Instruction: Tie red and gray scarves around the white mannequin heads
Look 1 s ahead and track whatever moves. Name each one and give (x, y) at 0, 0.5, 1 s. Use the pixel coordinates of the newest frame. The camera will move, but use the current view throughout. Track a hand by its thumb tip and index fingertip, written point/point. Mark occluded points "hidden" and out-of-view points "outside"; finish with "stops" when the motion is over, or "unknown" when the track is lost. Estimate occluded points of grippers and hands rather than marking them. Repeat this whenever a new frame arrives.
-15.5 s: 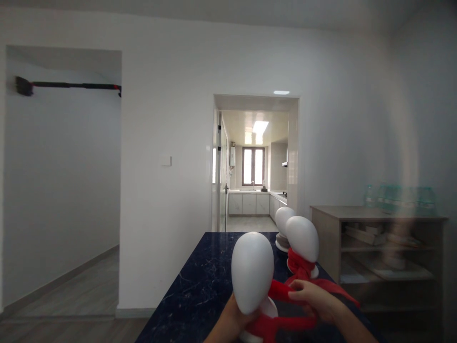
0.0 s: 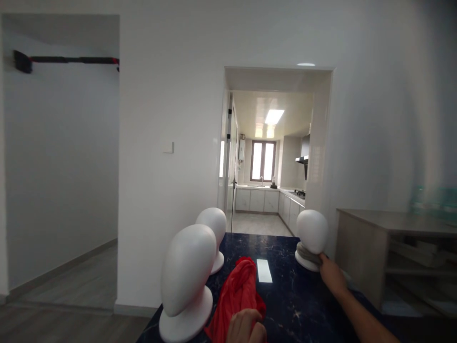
white mannequin head: (312, 237) (319, 280) (322, 324)
gray scarf: (309, 254) (345, 324) outside
right hand: (326, 264)/(318, 257) (340, 333)/(325, 307) outside

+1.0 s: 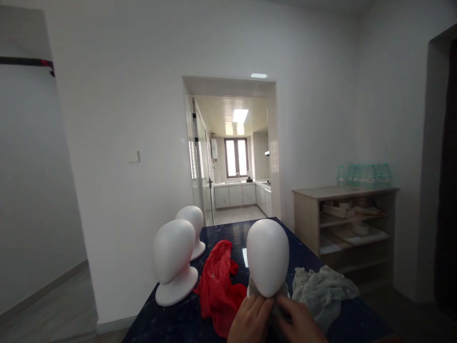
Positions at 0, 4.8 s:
white mannequin head: (268, 261) (145, 306)
gray scarf: (307, 295) (220, 266)
left hand: (263, 314)/(275, 303) (229, 303)/(219, 278)

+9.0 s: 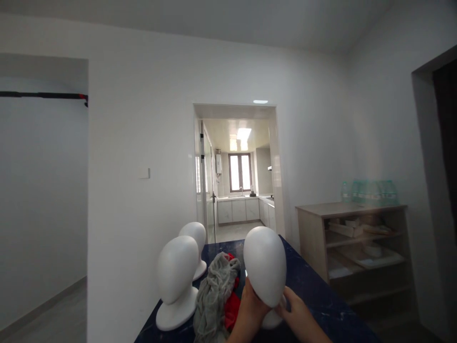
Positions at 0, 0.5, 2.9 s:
gray scarf: (215, 295) (215, 295) (222, 284)
left hand: (277, 300)/(261, 272) (275, 309)/(264, 280) (220, 260)/(217, 250)
right hand: (274, 303)/(271, 285) (272, 316)/(270, 292) (276, 314)/(279, 292)

